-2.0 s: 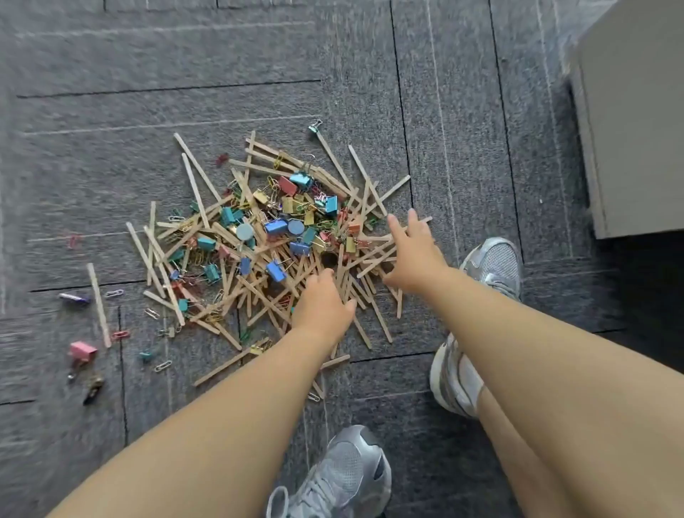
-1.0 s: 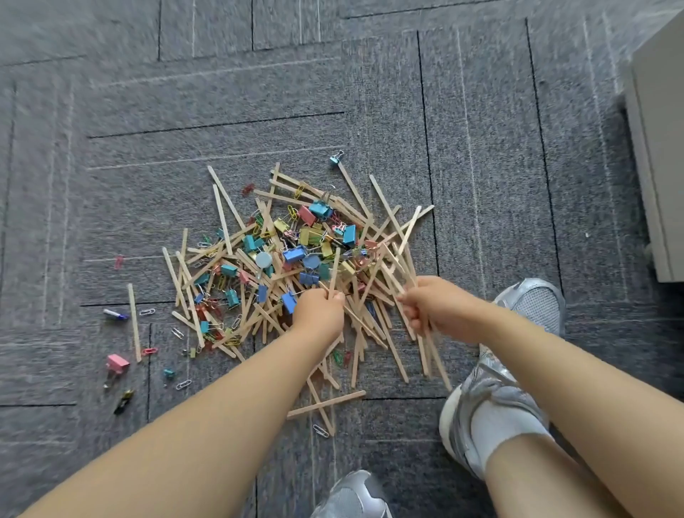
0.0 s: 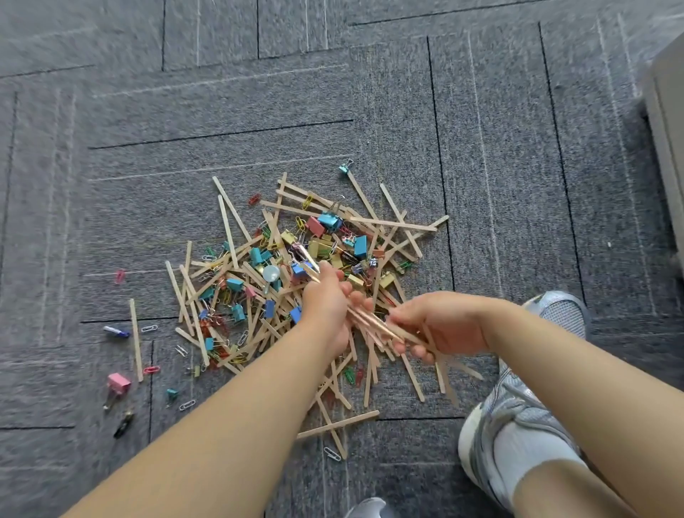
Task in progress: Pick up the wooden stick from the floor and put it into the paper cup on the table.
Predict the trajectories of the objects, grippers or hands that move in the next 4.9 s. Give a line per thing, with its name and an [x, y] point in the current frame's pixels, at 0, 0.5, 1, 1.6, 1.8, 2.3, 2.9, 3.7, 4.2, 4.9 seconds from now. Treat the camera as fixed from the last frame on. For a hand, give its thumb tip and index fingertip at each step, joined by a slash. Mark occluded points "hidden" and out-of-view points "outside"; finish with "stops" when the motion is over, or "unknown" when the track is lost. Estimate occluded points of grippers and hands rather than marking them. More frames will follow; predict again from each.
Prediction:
bundle of wooden sticks: [361, 315] [373, 323] [363, 328] [346, 329] [330, 327] [327, 333] [352, 327] [396, 321] [380, 319] [383, 321]
left hand: [326, 260]/[348, 275] [416, 287]/[407, 308] [369, 282]/[385, 302] [370, 293]/[374, 303] [345, 286]/[353, 304] [335, 291]/[347, 301] [366, 275]/[378, 287] [417, 259]/[432, 283] [420, 279]/[430, 284] [417, 268]/[423, 286]
right hand: [386, 315]/[386, 338] [399, 240]/[387, 281] [424, 231]/[395, 273] [400, 267]/[397, 283] [386, 317]/[435, 316] [395, 324]/[407, 321] [431, 329]/[435, 328] [430, 299]/[425, 308] [393, 307]/[390, 327] [497, 245]/[467, 273]

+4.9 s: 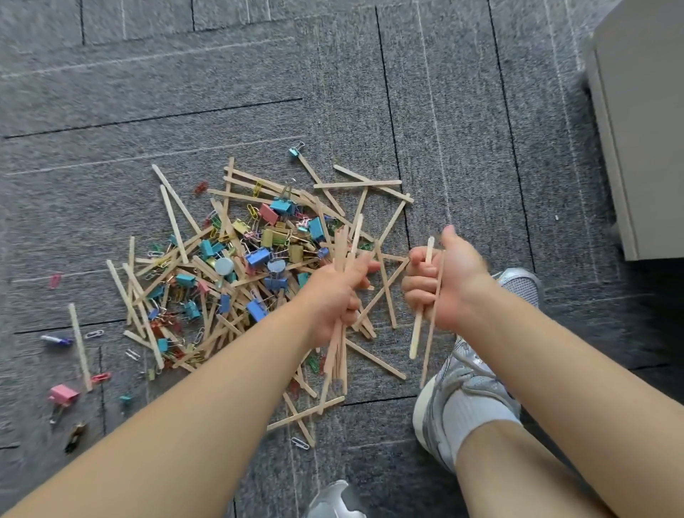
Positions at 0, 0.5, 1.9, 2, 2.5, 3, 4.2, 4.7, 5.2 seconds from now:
bundle of wooden sticks: [340, 308] [366, 325] [301, 307] [310, 302] [310, 300] [341, 325] [344, 339] [310, 356] [312, 318]
left hand: [371, 252]/[379, 269] [415, 286]/[417, 311] [309, 235]/[327, 252] [324, 232]/[341, 252] [326, 250]/[337, 268] [384, 276]/[383, 297] [390, 316]/[396, 314] [340, 310]/[335, 322] [347, 270]/[341, 275]
right hand: [448, 224]/[418, 254] [434, 240]/[408, 255] [343, 271]/[342, 289] [320, 290]/[314, 305] [376, 237]/[369, 262] [392, 223]/[374, 253] [392, 235]/[378, 254] [353, 323]/[377, 308] [358, 312]/[366, 321]

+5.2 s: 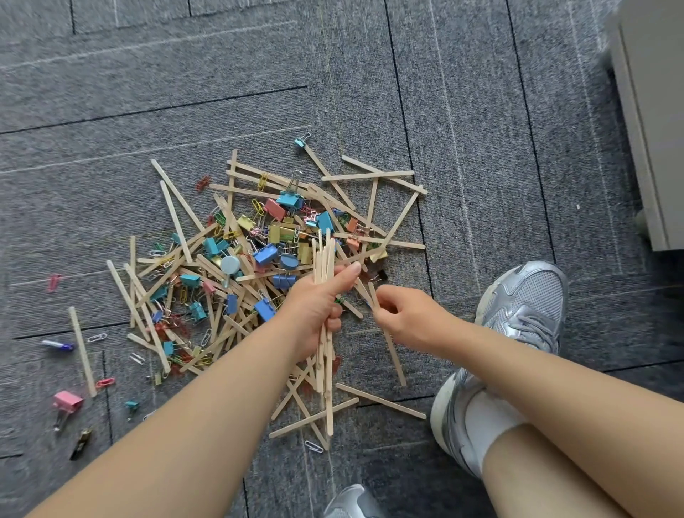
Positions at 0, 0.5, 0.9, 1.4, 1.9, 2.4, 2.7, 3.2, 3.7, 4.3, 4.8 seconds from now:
bundle of wooden sticks: [324, 318] [317, 315] [340, 322] [321, 310] [323, 308] [317, 293] [313, 294] [302, 304] [296, 302] [284, 300] [285, 311]
left hand: [361, 267]/[353, 272] [332, 272]/[335, 278] [360, 272]/[369, 293] [336, 248]/[344, 267] [329, 251]/[342, 267] [341, 253]/[326, 259] [327, 251]/[328, 265] [307, 251]/[309, 269] [307, 252]/[306, 267] [299, 259]/[300, 264] [289, 262]/[296, 275]
right hand: [372, 311]/[381, 320] [356, 301]/[362, 308] [359, 277]/[363, 281] [408, 256]/[369, 200] [419, 251]/[417, 259] [347, 277]/[350, 284] [338, 265]/[343, 289] [365, 276]/[374, 282] [351, 285]/[357, 297] [321, 262]/[325, 279] [350, 260]/[353, 265]

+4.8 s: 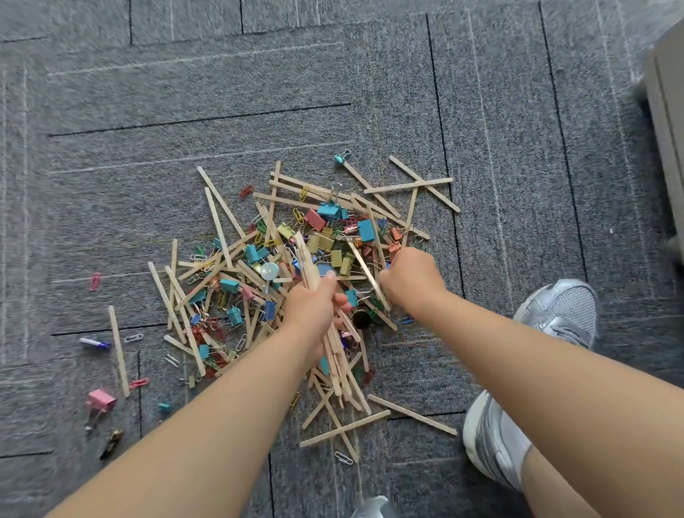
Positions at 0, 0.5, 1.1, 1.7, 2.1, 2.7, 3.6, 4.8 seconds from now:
bundle of wooden sticks: [325, 318] [328, 325] [328, 318] [299, 355] [293, 432] outside [260, 475] [197, 505]
left hand: [330, 271]/[336, 283] [342, 276]/[340, 294] [343, 269]/[341, 286] [327, 316]/[315, 315] [319, 390]/[318, 389] [249, 480]/[256, 470] [281, 439]/[274, 437] [233, 467]/[232, 491]
right hand: [387, 271]/[392, 276] [370, 294]/[377, 296] [359, 278]/[363, 283] [359, 348]/[372, 341] [431, 418]/[422, 404] [227, 517]/[223, 503] [332, 454]/[347, 424] outside

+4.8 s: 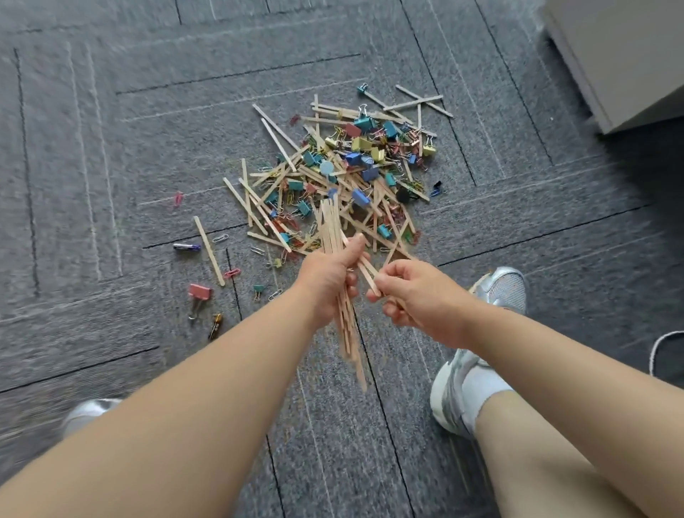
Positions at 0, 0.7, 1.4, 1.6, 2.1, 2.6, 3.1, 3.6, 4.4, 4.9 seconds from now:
bundle of wooden sticks: [340, 280] [313, 253] [325, 243] [329, 244] [312, 239] [300, 255] [301, 237] [295, 242] [297, 246] [300, 251]
left hand: [365, 240]/[366, 259] [332, 219]/[331, 240] [345, 207]/[343, 224] [353, 207]/[349, 225] [327, 202]/[331, 219] [310, 210]/[311, 231] [318, 189]/[321, 215] [303, 205]/[312, 221] [311, 206]/[311, 225] [321, 213]/[329, 232]
right hand: [371, 276]/[373, 282] [401, 268]/[396, 270] [393, 250]/[393, 258] [383, 239]/[377, 242] [338, 213]/[349, 231] [354, 225]/[374, 219] [337, 209]/[334, 207] [327, 204]/[336, 191] [335, 207]/[338, 183] [320, 221]/[321, 216]

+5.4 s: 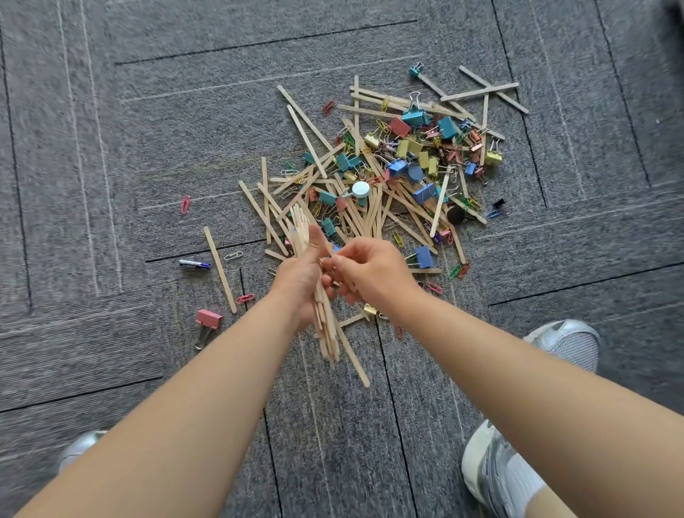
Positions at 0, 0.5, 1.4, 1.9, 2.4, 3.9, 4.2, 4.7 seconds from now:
bundle of wooden sticks: [315, 283] [298, 282] [338, 275] [535, 67] hidden hidden hidden hidden
left hand: [323, 221]/[341, 255] [306, 237]/[310, 257] [370, 226]/[366, 253] outside/[534, 28] unknown
right hand: [330, 259]/[332, 267] [354, 234]/[387, 224] [352, 256]/[341, 255] [671, 122]/[665, 134] unknown

